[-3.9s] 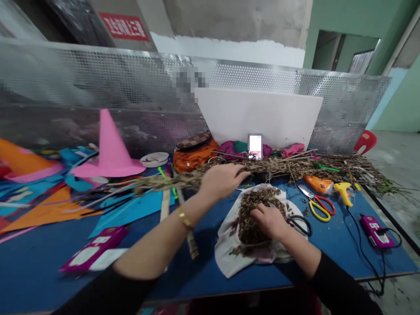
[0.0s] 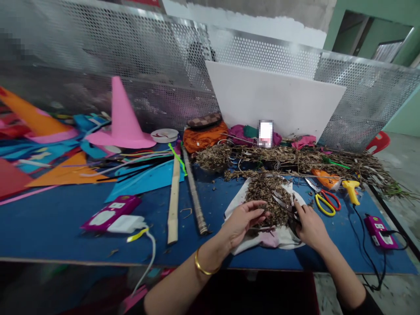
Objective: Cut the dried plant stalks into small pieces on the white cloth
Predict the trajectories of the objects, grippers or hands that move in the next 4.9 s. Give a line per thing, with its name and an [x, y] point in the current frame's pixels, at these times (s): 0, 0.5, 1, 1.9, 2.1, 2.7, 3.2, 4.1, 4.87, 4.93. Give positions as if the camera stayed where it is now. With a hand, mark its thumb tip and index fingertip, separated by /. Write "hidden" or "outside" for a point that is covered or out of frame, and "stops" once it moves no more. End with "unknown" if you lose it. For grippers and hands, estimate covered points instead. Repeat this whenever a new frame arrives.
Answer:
black-handled scissors: [290, 211] [299, 213] [288, 222] [286, 224] [287, 225] [284, 223] [282, 222] [290, 220] [308, 210] [310, 212]
left hand: [263, 211]/[264, 204] [261, 209]/[260, 205] [264, 208]/[261, 203] [268, 210]/[264, 206] [265, 211]/[263, 203] [267, 212]/[261, 207] [269, 213]/[265, 206] [277, 176]/[283, 177] [284, 174]/[282, 171] [281, 174]/[280, 171]
right hand: [301, 225]/[294, 203] [300, 222]/[294, 208] [288, 244]/[286, 212] [291, 231]/[285, 222] [287, 233]/[286, 216] [282, 233]/[283, 221] [280, 233]/[284, 219] [294, 234]/[294, 213] [307, 220]/[306, 204] [307, 218]/[307, 204]

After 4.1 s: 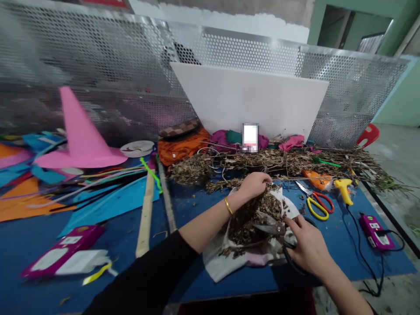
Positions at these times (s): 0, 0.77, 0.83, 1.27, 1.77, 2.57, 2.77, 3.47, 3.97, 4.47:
black-handled scissors: [281, 231] [300, 218] [302, 220] [298, 224] [286, 234] [280, 235] [280, 234] [296, 227] [289, 227] [287, 228]
long leafy dried plant stalk: [248, 183] [237, 184] [232, 187] [207, 227] [197, 242] [192, 245] [190, 244] [175, 227] [212, 210] [207, 213]
left hand: [265, 182]/[272, 182] [272, 180]/[270, 177] [269, 181]/[267, 177] [257, 202]/[257, 198] [251, 214]/[253, 213] [248, 216]/[249, 218] [247, 216]/[248, 218] [240, 206]/[241, 205] [256, 195]/[257, 193] [252, 193]/[253, 189]
right hand: [286, 247]/[284, 223] [299, 230]/[297, 211] [299, 228]/[298, 211] [286, 223]/[286, 213] [278, 230]/[275, 221] [279, 229]/[277, 223] [279, 229]/[277, 223] [296, 236]/[294, 216] [304, 235]/[292, 215] [281, 190]/[283, 191]

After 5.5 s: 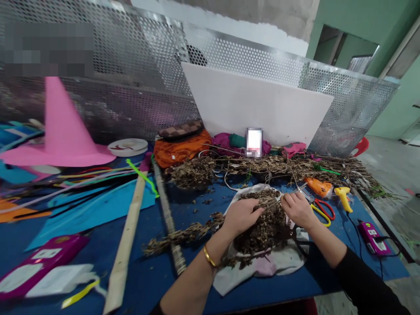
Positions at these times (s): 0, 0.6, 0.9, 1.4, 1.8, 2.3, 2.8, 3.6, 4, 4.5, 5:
long leafy dried plant stalk: [215, 223] [214, 222] [214, 221] [215, 223] [216, 222] [214, 223] [215, 220] [214, 217] [214, 211] [218, 211] [217, 209]
thin bare stem piece: [290, 194] [310, 179] [315, 185] [321, 182] [323, 155] hidden hidden hidden hidden hidden hidden
left hand: [263, 208]/[257, 212] [260, 211]/[255, 212] [257, 209]/[254, 212] [259, 210]/[262, 207] [258, 211]/[259, 210] [257, 210]/[259, 207] [262, 210]/[263, 209] [250, 203]/[257, 185] [248, 204]/[257, 197] [250, 206]/[260, 198] [245, 206]/[257, 194]
right hand: [285, 203]/[281, 200] [311, 182]/[310, 181] [316, 182]/[313, 184] [323, 183]/[319, 184] [323, 153]/[321, 151] [297, 181]/[299, 182] [302, 190]/[302, 192] [281, 210]/[283, 214] [291, 201]/[284, 209] [282, 206]/[278, 195] [303, 196]/[301, 196]

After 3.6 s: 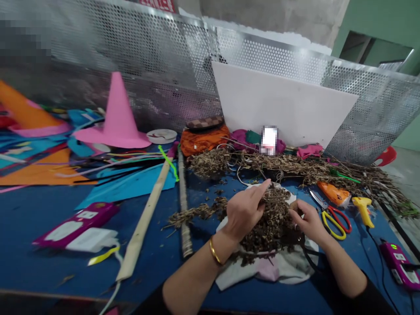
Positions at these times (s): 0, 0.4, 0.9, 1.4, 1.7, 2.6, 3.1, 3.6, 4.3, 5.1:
long leafy dried plant stalk: [223, 207] [224, 201] [227, 200] [228, 197] [230, 200] [232, 203] [239, 207] [234, 206] [232, 210] [245, 193]
left hand: [260, 198]/[268, 180] [257, 199]/[267, 193] [259, 201]/[270, 195] [254, 200]/[267, 190] [259, 204]/[271, 196] [278, 209]/[282, 194] [275, 209]/[274, 210] [281, 210]/[278, 205] [278, 207]/[275, 206] [270, 215]/[283, 212]
right hand: [291, 211]/[292, 216] [302, 203]/[294, 211] [292, 206]/[289, 195] [316, 199]/[314, 198] [368, 195]/[372, 185] [311, 203]/[299, 198] [305, 205]/[291, 200] [299, 206]/[293, 204] [298, 204]/[296, 205] [305, 198]/[303, 201]

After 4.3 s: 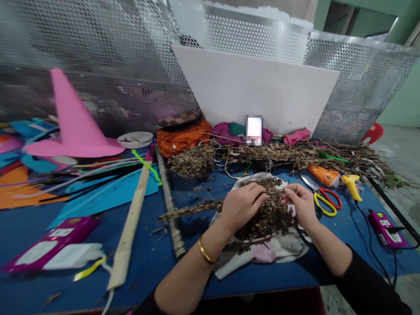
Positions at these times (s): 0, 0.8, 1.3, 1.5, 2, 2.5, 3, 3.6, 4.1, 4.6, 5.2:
long leafy dried plant stalk: [220, 205] [229, 186] [236, 178] stops
left hand: [267, 195]/[265, 194] [257, 204]/[269, 199] [258, 193]/[261, 194] [262, 196]/[265, 196] [251, 185]/[255, 184] [249, 181]/[254, 180] [260, 187]/[266, 193] [262, 189]/[268, 197] [272, 201]/[275, 201] [266, 191]/[273, 196] [259, 198]/[266, 192]
right hand: [287, 189]/[285, 191] [293, 183]/[292, 186] [302, 199]/[301, 192] [300, 213]/[294, 201] [289, 195]/[287, 198] [277, 207]/[274, 214] [259, 213]/[257, 221] [280, 189]/[279, 193] [277, 195]/[275, 200] [287, 188]/[285, 196] [296, 182]/[295, 190]

